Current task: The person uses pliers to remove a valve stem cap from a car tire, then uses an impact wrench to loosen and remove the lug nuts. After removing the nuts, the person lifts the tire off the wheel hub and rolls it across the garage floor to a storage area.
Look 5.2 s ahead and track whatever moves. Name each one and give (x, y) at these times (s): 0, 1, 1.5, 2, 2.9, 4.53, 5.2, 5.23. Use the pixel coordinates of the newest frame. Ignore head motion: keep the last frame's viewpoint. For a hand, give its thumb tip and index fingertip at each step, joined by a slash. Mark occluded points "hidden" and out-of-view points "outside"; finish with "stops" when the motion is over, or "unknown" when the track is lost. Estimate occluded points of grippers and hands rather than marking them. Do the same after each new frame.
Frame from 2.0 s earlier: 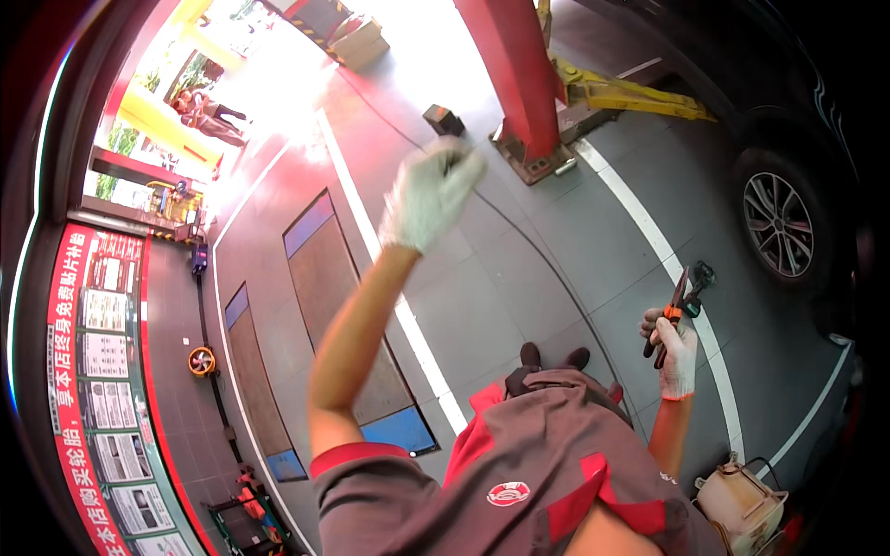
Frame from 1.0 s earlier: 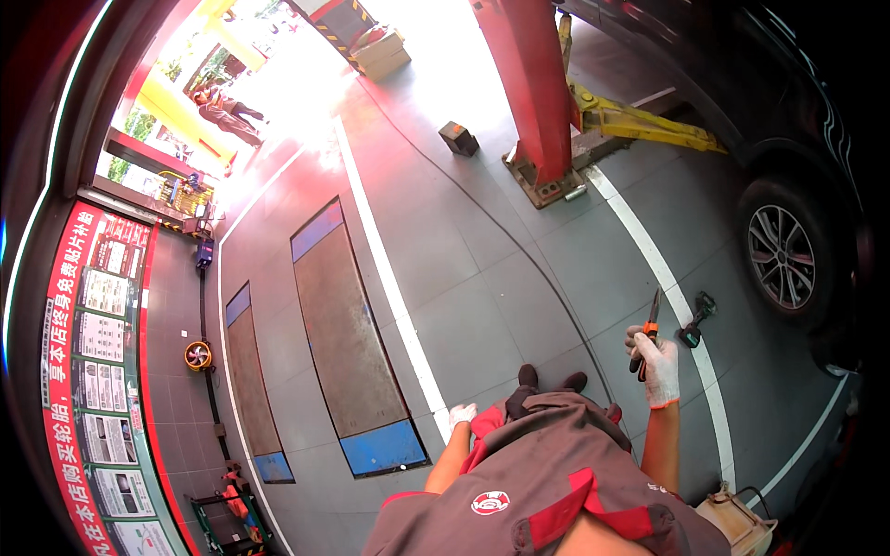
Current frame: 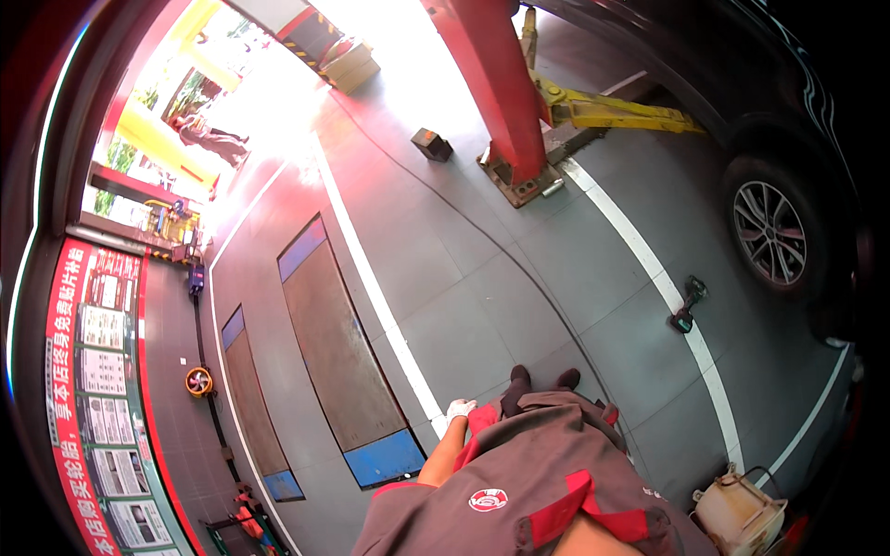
orange and black needle-nose pliers: hidden hidden (669, 292) (670, 327) (668, 382) (777, 248) (764, 247) (765, 247)
left hand: (472, 404)/(470, 404) (507, 335)/(503, 339) (547, 268)/(541, 274) (539, 301)/(530, 304) (649, 238)/(646, 239) (788, 166)/(786, 163) (789, 156)/(786, 149) (790, 156)/(787, 149)
right hand: (612, 446)/(612, 454) (636, 421)/(639, 425) (661, 294)/(662, 308) (662, 391)/(661, 400) (664, 377)/(658, 385) (773, 248)/(769, 260) (762, 247)/(758, 245) (763, 246)/(759, 243)

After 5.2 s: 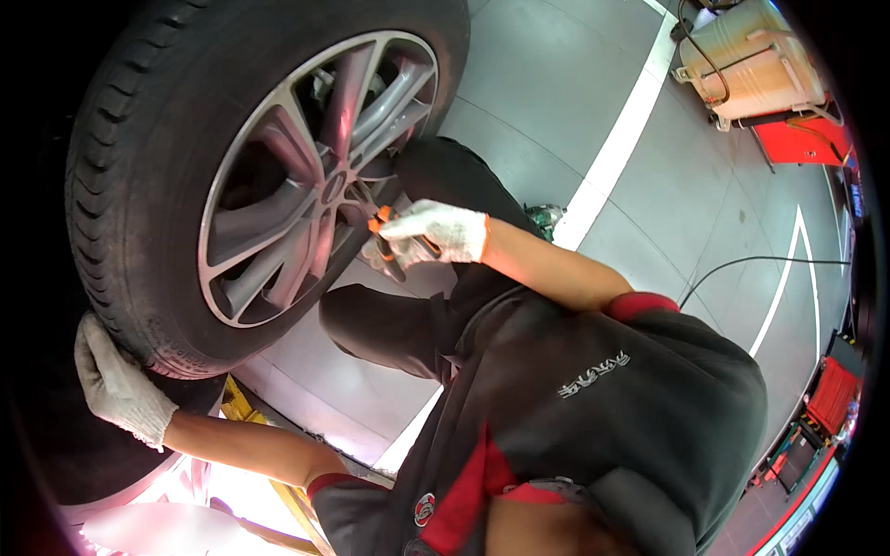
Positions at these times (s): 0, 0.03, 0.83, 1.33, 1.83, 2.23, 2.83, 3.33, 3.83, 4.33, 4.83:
orange and black needle-nose pliers: (380, 220) (378, 218) (349, 190) (349, 195) (375, 204) (357, 192) (356, 190) (357, 185) (360, 189) (420, 231) (354, 245)
left hand: (87, 322)/(90, 318) (84, 324)/(86, 318) (301, 249)/(308, 244) (336, 191)/(358, 170) (365, 202)/(385, 187) (345, 188)/(363, 174) (346, 188)/(355, 183) (354, 177)/(368, 159) (354, 182)/(367, 171) (417, 237)/(431, 220) (351, 246)/(363, 239)
right hand: (385, 230)/(385, 246) (381, 228)/(380, 244) (367, 193)/(349, 220) (365, 193)/(357, 202) (393, 220)/(380, 230) (382, 188)/(365, 205) (395, 182)/(382, 206) (398, 190)/(396, 203) (400, 199)/(400, 205) (457, 274)/(460, 284) (391, 269)/(389, 284)

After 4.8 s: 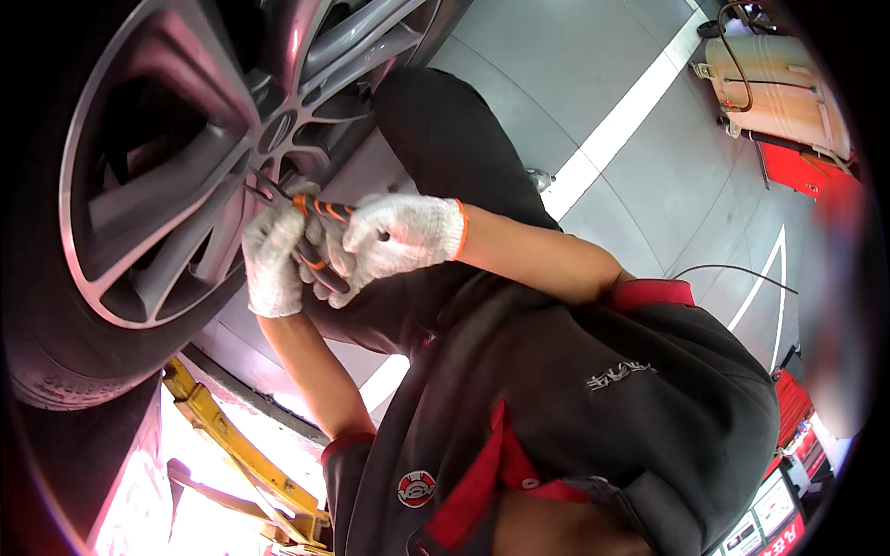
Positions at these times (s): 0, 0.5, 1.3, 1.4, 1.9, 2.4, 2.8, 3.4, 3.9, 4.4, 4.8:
orange and black needle-nose pliers: (300, 208) (281, 189) (276, 181) (277, 180) (350, 243) (318, 226) (285, 194) (284, 189) (343, 254) (357, 182) (323, 157)
small lug nut cap: hidden hidden hidden hidden hidden (301, 243) hidden hidden hidden (295, 212) (295, 211)
small lug nut cap: hidden (241, 169) (241, 169) (241, 169) (298, 194) (367, 172) stops
small lug nut cap: hidden hidden hidden hidden hidden hidden (262, 170) (262, 170) (294, 227) (281, 197) hidden
left hand: (297, 210)/(315, 197) (271, 173)/(289, 182) (264, 165)/(290, 134) (266, 170)/(295, 134) (331, 242)/(350, 196) (273, 214)/(278, 200) (255, 211)/(284, 188) (272, 189)/(285, 176) (296, 231)/(317, 205) (278, 193)/(279, 175) (276, 189)/(284, 173)
right hand: (348, 244)/(344, 263) (337, 190)/(332, 226) (323, 182)/(315, 210) (323, 183)/(317, 209) (398, 259)/(399, 281) (364, 247)/(371, 266) (323, 205)/(328, 226) (313, 199)/(319, 213) (389, 268)/(398, 285) (387, 206)/(381, 219) (349, 170)/(345, 184)

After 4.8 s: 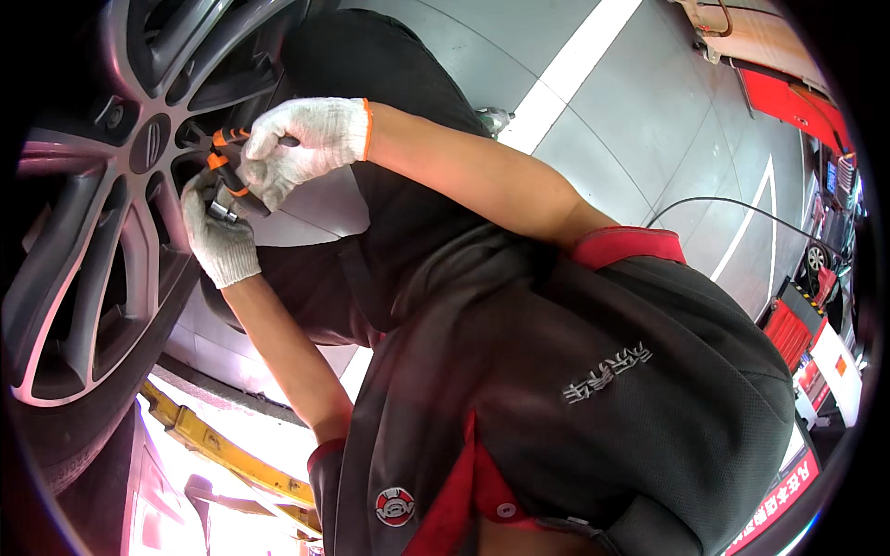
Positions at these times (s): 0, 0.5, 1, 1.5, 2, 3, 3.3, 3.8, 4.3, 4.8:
orange and black needle-nose pliers: (220, 149) (216, 145) (283, 189) (251, 124) (206, 102) (214, 93) (219, 94) (360, 131) (312, 255) (268, 340)
small lug nut cap: (220, 211) (222, 206) (225, 200) (229, 193) (267, 202) (308, 206) (312, 201) (301, 209) hidden hidden
small lug nut cap: (188, 135) (188, 135) (229, 168) (213, 178) hidden hidden hidden hidden hidden hidden
small lug nut cap: hidden hidden hidden hidden (180, 89) (180, 89) (180, 89) (273, 99) (233, 240) (241, 355)
left hand: (190, 196)/(198, 175) (206, 153)/(215, 141) (217, 185)/(243, 150) (192, 178)/(207, 152) (233, 174)/(241, 159) (286, 172)/(296, 164) (296, 169)/(301, 162) (274, 190)/(281, 175) (233, 249)/(236, 222) (248, 358)/(235, 346)
right hand: (252, 154)/(250, 172) (240, 139)/(244, 157) (332, 193)/(341, 222) (292, 137)/(300, 158) (246, 87)/(262, 113) (252, 77)/(278, 93) (256, 87)/(268, 98) (401, 136)/(421, 161) (367, 258)/(374, 269) (292, 335)/(308, 336)

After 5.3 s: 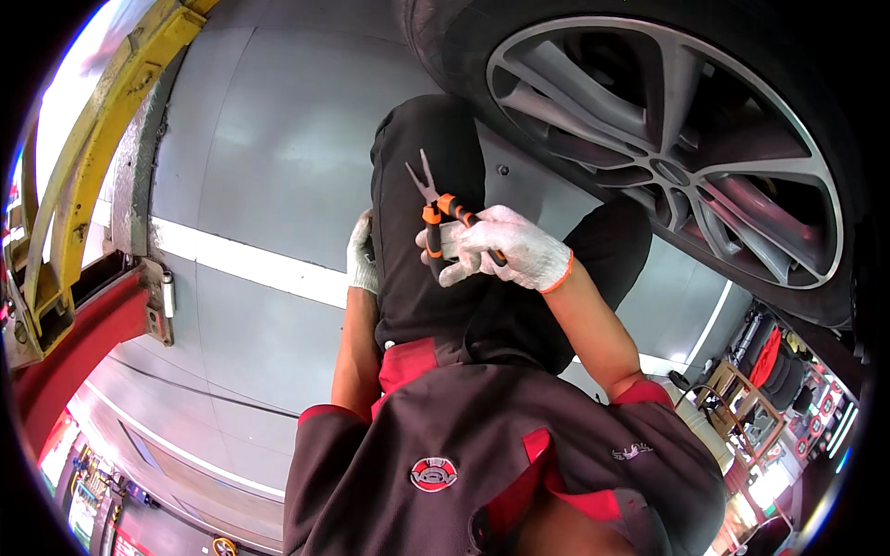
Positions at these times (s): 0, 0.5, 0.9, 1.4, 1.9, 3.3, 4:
orange and black needle-nose pliers: (439, 208) (445, 178) (473, 179) (275, 178) (326, 189) (339, 189) hidden
left hand: (364, 220)/(374, 210) (327, 230)/(324, 229) (274, 115)/(267, 113) (264, 191)/(253, 184) (284, 237)/(255, 228) (338, 187)/(338, 177) (328, 186)/(327, 167)
right hand: (465, 244)/(438, 249) (471, 212)/(442, 214) (483, 221)/(479, 226) (296, 207)/(317, 211) (338, 224)/(344, 218) (469, 189)/(475, 192) (602, 209)/(597, 204)

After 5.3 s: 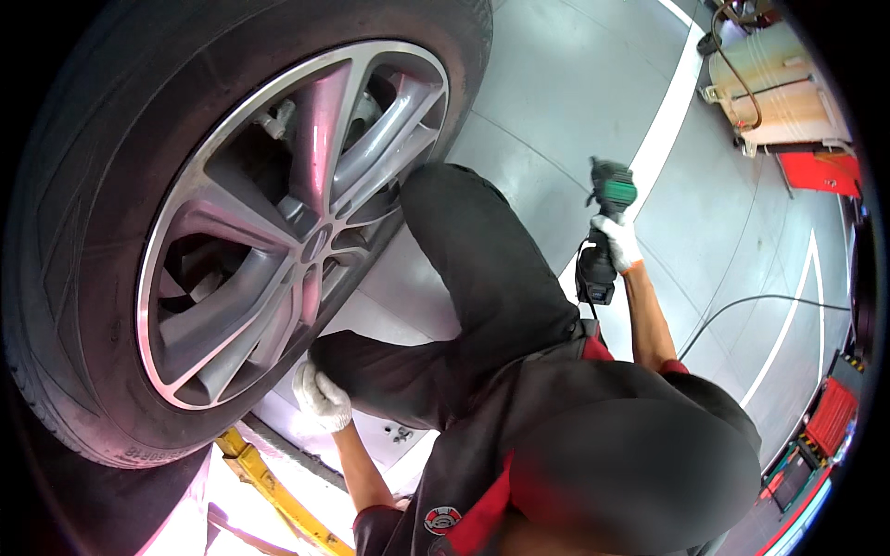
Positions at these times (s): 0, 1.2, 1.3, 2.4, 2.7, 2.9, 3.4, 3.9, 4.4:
green cordless impact wrench: (606, 222) (460, 320) (459, 321) (377, 275) (386, 268) (381, 272) (391, 267) (394, 264) (384, 276)
left hand: (317, 374)/(309, 366) (255, 271)/(279, 235) (263, 266)/(286, 230) (299, 257)/(322, 231) (358, 307)/(355, 293) (458, 316)/(453, 306) (411, 303)/(384, 293) (369, 316)/(332, 310) (389, 307)/(352, 299)
right hand: (596, 221)/(594, 202) (473, 304)/(419, 310) (474, 293)/(417, 303) (402, 231)/(372, 231) (386, 300)/(369, 263) (387, 299)/(380, 245) (375, 303)/(363, 248) (358, 319)/(333, 300) (359, 316)/(344, 279)

